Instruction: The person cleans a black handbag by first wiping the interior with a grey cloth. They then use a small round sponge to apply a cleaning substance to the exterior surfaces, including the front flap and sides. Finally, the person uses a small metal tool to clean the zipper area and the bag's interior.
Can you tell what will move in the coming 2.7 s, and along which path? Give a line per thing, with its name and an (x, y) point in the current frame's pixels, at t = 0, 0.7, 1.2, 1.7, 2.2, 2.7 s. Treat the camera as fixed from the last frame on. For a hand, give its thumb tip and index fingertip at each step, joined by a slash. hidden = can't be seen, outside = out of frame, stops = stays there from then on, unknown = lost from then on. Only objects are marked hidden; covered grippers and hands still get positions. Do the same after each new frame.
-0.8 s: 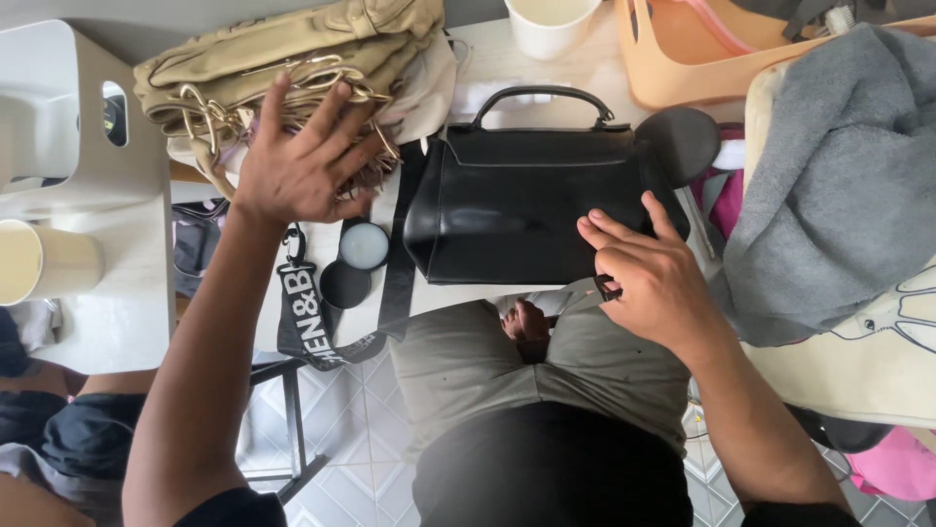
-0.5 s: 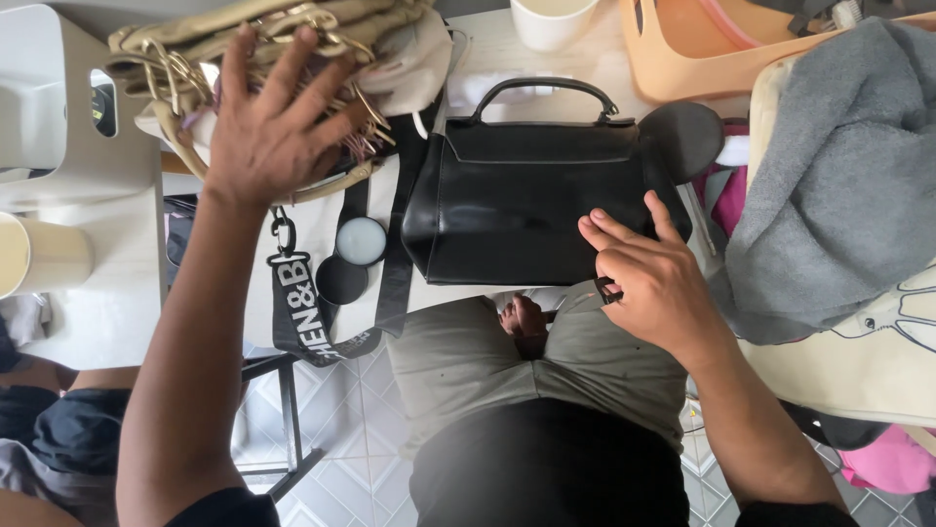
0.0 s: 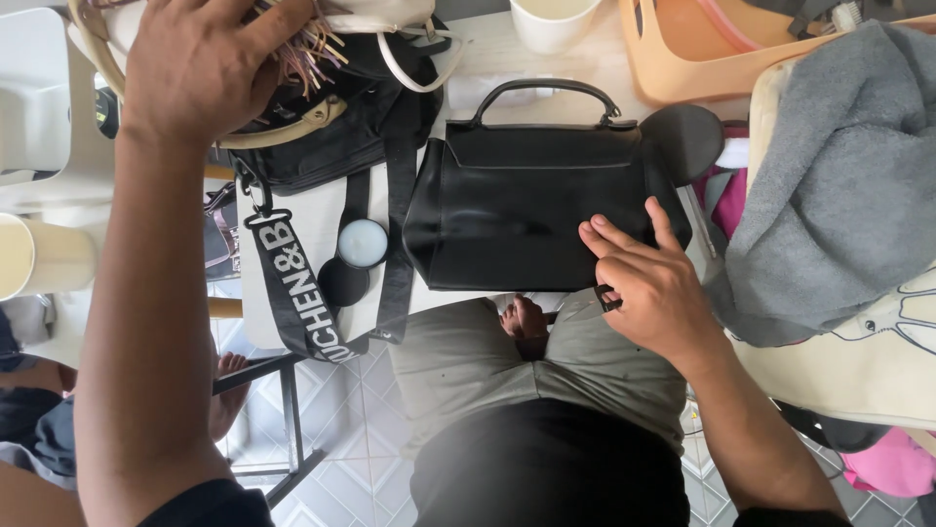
black leather handbag: (538, 205) (545, 214) (545, 240) (550, 242) (547, 242) (542, 255)
stack of tan and cream bags with tassels: (271, 29) (254, 41) (283, 79) (246, 21) (251, 23) (283, 83)
small metal thread snips: (607, 299) (606, 315) (590, 348) (589, 346) (584, 342) (584, 336)
left hand: (286, 41)/outside (302, 81)/(330, 31) (383, 163)/(387, 105) (285, 54)/outside (296, 63)/(337, 3) (406, 247)/(409, 163)
right hand: (630, 270)/(618, 293) (626, 283)/(617, 311) (601, 300)/(608, 332) (607, 304)/(610, 333) (595, 301)/(604, 326) (578, 299)/(608, 321)

